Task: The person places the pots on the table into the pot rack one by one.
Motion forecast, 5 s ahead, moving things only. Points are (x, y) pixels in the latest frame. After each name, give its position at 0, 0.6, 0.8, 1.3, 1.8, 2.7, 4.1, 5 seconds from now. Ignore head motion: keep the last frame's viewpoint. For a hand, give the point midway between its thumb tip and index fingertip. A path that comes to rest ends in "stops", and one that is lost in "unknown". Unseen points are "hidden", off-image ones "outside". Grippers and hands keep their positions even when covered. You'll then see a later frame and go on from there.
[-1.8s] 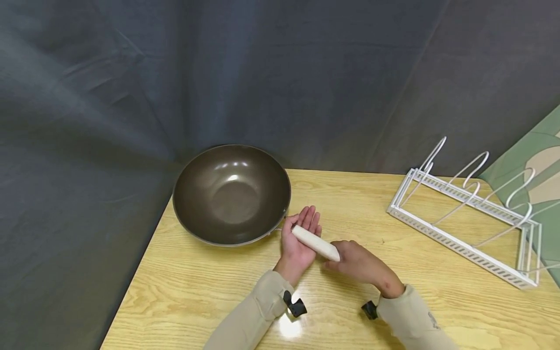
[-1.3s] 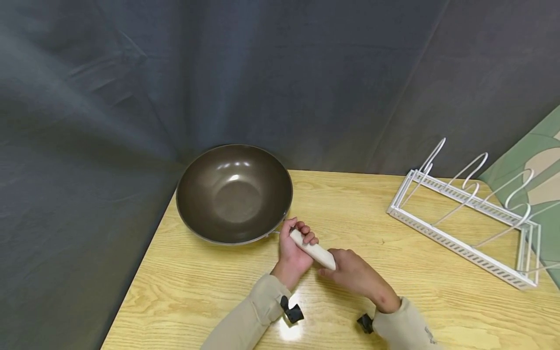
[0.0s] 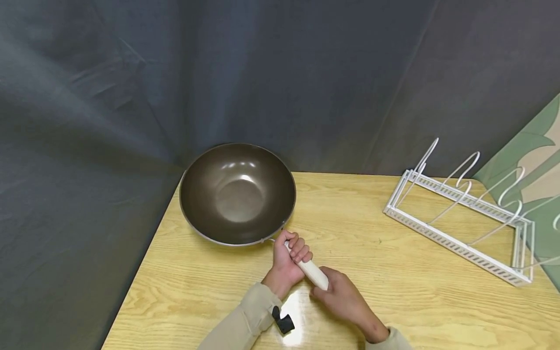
white wok with dark interior: (238, 194) (238, 183) (242, 178) (250, 167) (267, 159) (314, 133) (391, 105) (424, 104)
left hand: (299, 241) (299, 241) (302, 240) (310, 241) (321, 243) (351, 236) (397, 224) (417, 226)
right hand: (318, 286) (314, 287) (314, 287) (317, 289) (322, 295) (337, 285) (366, 276) (379, 273)

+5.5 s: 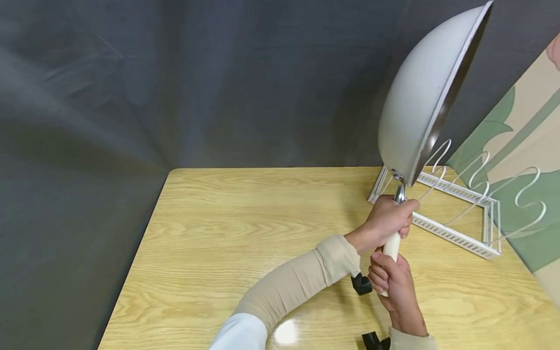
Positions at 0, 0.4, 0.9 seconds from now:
white wok with dark interior: (429, 97) (452, 101) (464, 116)
left hand: (417, 215) (427, 219) (438, 227)
right hand: (384, 260) (392, 265) (403, 271)

